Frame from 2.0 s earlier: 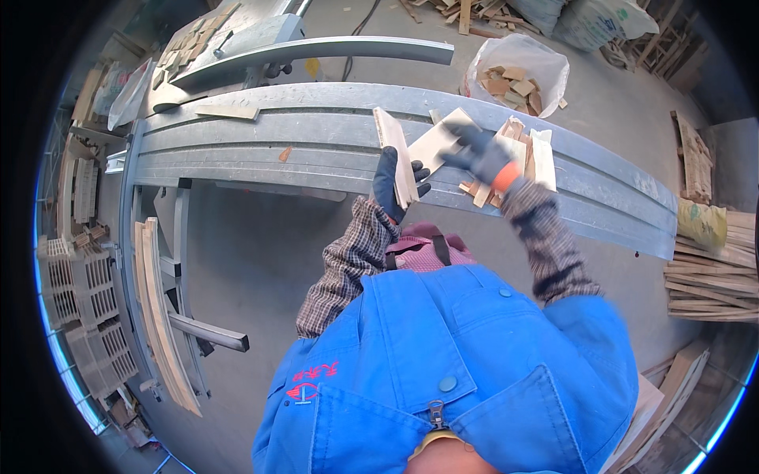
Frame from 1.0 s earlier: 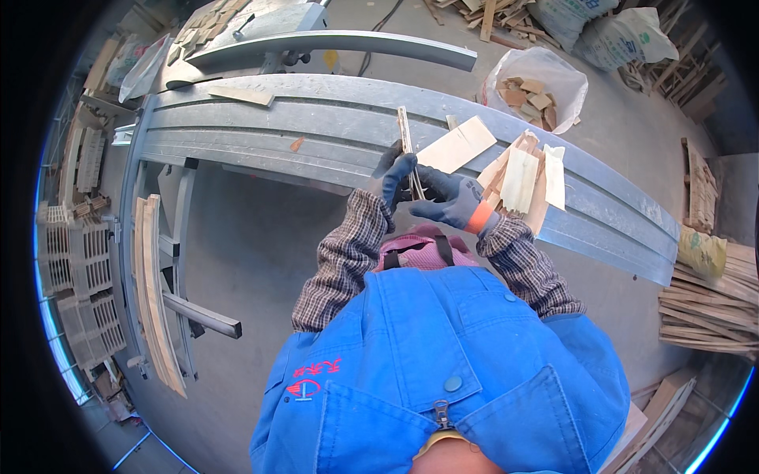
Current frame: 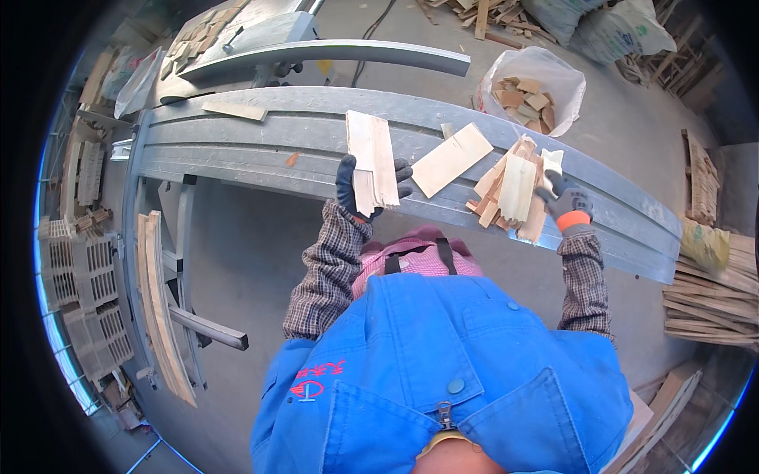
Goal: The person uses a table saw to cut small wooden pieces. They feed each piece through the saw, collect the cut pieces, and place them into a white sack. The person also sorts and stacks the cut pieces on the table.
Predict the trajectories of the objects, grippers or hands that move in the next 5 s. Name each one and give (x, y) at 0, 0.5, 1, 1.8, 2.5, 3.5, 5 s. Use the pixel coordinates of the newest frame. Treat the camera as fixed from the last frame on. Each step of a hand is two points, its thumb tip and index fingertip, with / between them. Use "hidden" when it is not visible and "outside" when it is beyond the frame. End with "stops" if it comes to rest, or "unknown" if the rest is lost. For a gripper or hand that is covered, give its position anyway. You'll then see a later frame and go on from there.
stack of ragged plywood pieces: (372, 161) (438, 189) (542, 94) hidden hidden hidden hidden
rectangular plywood board: (451, 160) (451, 160) (451, 160) (424, 128) (395, 150) (415, 160) (432, 170)
left hand: (345, 155)/(391, 149) (417, 173)/(447, 179) (377, 182)/(395, 191) (388, 174)/(391, 173) (387, 131)/(392, 140) (402, 152)/(416, 158) (412, 166)/(439, 171)
right hand: (536, 190)/(551, 175) (463, 175)/(452, 178) (529, 111)/(526, 113) (439, 148)/(436, 141) (428, 187)/(418, 161) (527, 158)/(529, 146) (519, 162)/(534, 135)

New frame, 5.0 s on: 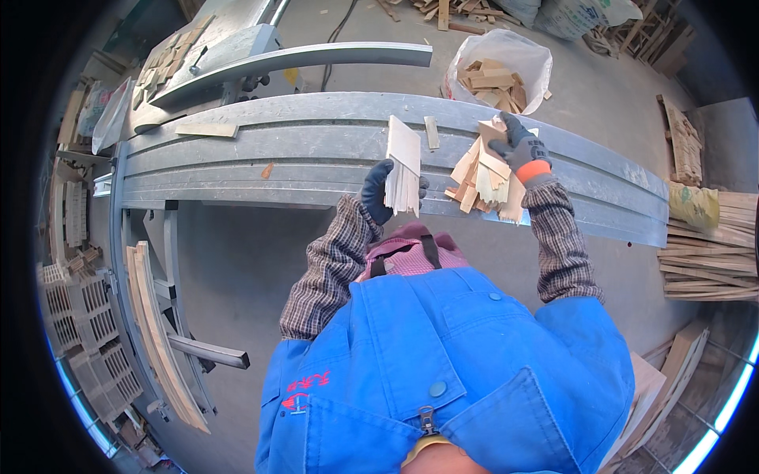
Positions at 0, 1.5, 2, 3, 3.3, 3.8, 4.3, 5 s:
long pale veneer strip: (529, 155) (529, 155) (529, 155) (529, 155) (529, 155) (529, 155) (530, 152) (550, 142)
rectangular plywood board: (403, 164) (409, 167) (404, 171) (504, 66) hidden hidden hidden hidden
bundle of veneer strips: (489, 175) (489, 175) (489, 175) (489, 175) (489, 175) (489, 175) (521, 142) (546, 144)
small square veneer piece: hidden hidden (449, 139) (449, 139) (449, 139) (449, 139) (452, 140) (487, 165)
small narrow wood scrap: hidden hidden hidden hidden hidden (382, 187) (440, 140) hidden
left hand: (384, 162)/(412, 165) (388, 144)/(387, 149) (378, 130)/(394, 146) (393, 147)/(381, 146) (395, 162)/(384, 153) (381, 196)/(372, 185) (440, 150)/(426, 143) (478, 162)/(468, 142)
right hand: (491, 144)/(503, 115) (417, 121)/(416, 129) (410, 154)/(386, 160) (529, 60)/(522, 66) (551, 137)/(551, 136) (544, 170)/(551, 172) (505, 181)/(531, 172) (520, 171)/(528, 173)

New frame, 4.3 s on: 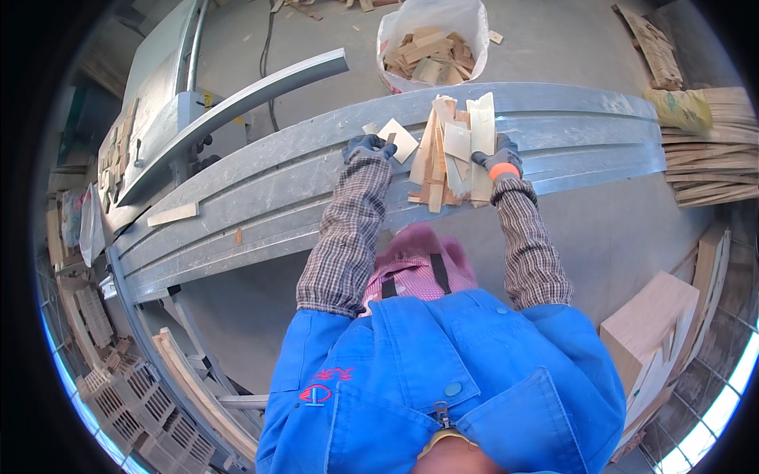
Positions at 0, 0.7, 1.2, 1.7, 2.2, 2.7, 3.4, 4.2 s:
long pale veneer strip: (483, 133) (495, 119) hidden hidden hidden hidden hidden hidden
bundle of veneer strips: (451, 152) (472, 148) (459, 152) (465, 182) (556, 228) (622, 288) (649, 326) (648, 343)
small square veneer piece: (398, 140) (445, 152) hidden hidden hidden hidden hidden hidden
small narrow wood scrap: (390, 140) hidden hidden hidden (493, 186) (581, 243) (625, 252) hidden
left hand: (393, 151)/(377, 148) (437, 149)/(422, 129) (439, 151)/(417, 127) (453, 163)/(440, 154) (512, 194)/(501, 185) (588, 256)/(580, 251) (635, 253)/(629, 258) (621, 234)/(618, 239)
right hand: (474, 157)/(500, 137) (486, 143)/(496, 139) (459, 159)/(482, 154) (452, 178)/(473, 179) (514, 212)/(528, 205) (585, 272)/(588, 275) (633, 328)/(628, 325) (641, 342)/(628, 347)

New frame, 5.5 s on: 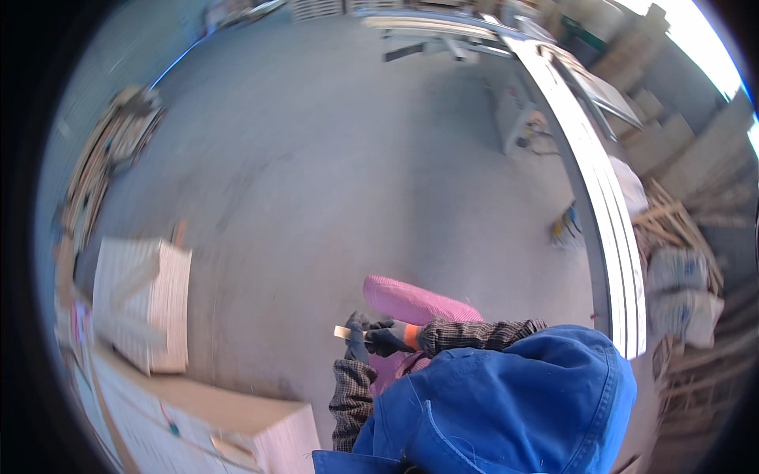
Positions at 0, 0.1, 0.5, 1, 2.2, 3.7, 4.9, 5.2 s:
small narrow wood scrap: (344, 333) (373, 313) (514, 215) (627, 178) hidden hidden hidden hidden
metal sliding saw table: (581, 148) (581, 148) (581, 148) (581, 148) (546, 79) (535, 85) stops
left hand: (364, 321)/(366, 314) (399, 303)/(400, 299) (400, 276)/(403, 282) (431, 217)/(428, 225) (444, 96)/(440, 96) (482, 67)/(476, 70) (482, 71)/(479, 71) (487, 71)/(485, 72)
right hand: (367, 332)/(365, 341) (396, 309)/(393, 317) (527, 223)/(524, 225) (626, 185)/(625, 187) (536, 87)/(537, 89) (521, 82)/(521, 77) (536, 55)/(541, 56) (568, 71)/(579, 76)

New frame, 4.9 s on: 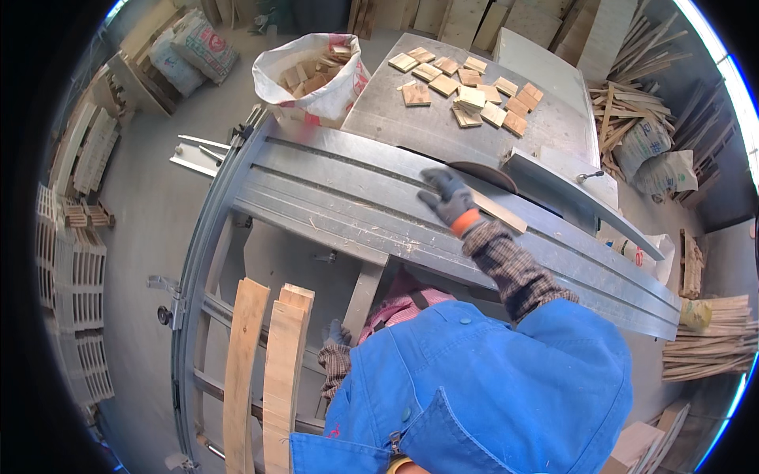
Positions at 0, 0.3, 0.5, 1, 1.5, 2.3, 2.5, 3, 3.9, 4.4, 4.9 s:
handful of pale wood blocks: (470, 100) (470, 100) (477, 73) (462, 59) (456, 62) (360, 7) (323, 18) hidden hidden hidden hidden
handful of brown wood blocks: (416, 95) (416, 95) (416, 95) (416, 95) (416, 95) (416, 95) (417, 85) (418, 72) (428, 45) (396, 29) outside
left hand: (335, 319)/(336, 326) (321, 287)/(321, 290) (307, 260)/(307, 262) (302, 216)/(296, 221) (313, 210)/(305, 219) (328, 204)/(322, 212) (323, 203)/(321, 212) (322, 207)/(319, 215) stops
right hand: (419, 197)/(424, 172) (483, 111)/(507, 103) (480, 95)/(507, 97) (464, 100)/(494, 89) (459, 113)/(487, 92) (373, 44)/(380, 22) (319, 46)/(324, 17) (436, 102)/(422, 72) (438, 70)/(446, 52) (409, 58)/(417, 35) (367, 31)/(372, 10)

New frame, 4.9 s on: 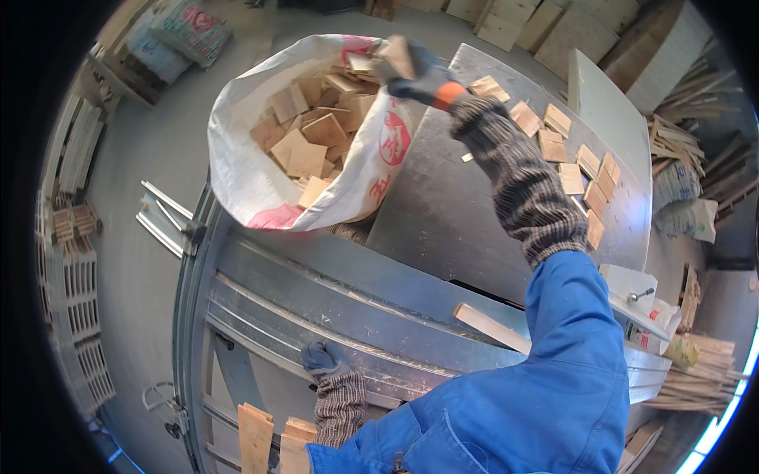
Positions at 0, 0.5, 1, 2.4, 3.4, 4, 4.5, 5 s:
handful of square wood blocks: (489, 89) (479, 89) (511, 108) hidden hidden hidden hidden hidden
handful of square wood blocks: (594, 230) (594, 230) hidden hidden (598, 226) (558, 188) (574, 172) (509, 122)
left hand: (326, 342)/(322, 348) (324, 346)/(320, 354) (323, 344)/(320, 353) (334, 340)/(320, 344) (308, 342)/(292, 331) (335, 350)/(303, 328) (314, 341)/(299, 342) (333, 337)/(326, 343)
right hand: (389, 88)/(399, 44) (473, 107)/(495, 83) (508, 127)/(522, 102) (478, 104)/(488, 74) (587, 239)/(604, 204) (533, 197)/(565, 169) (551, 179)/(580, 158) (491, 142)/(511, 93)

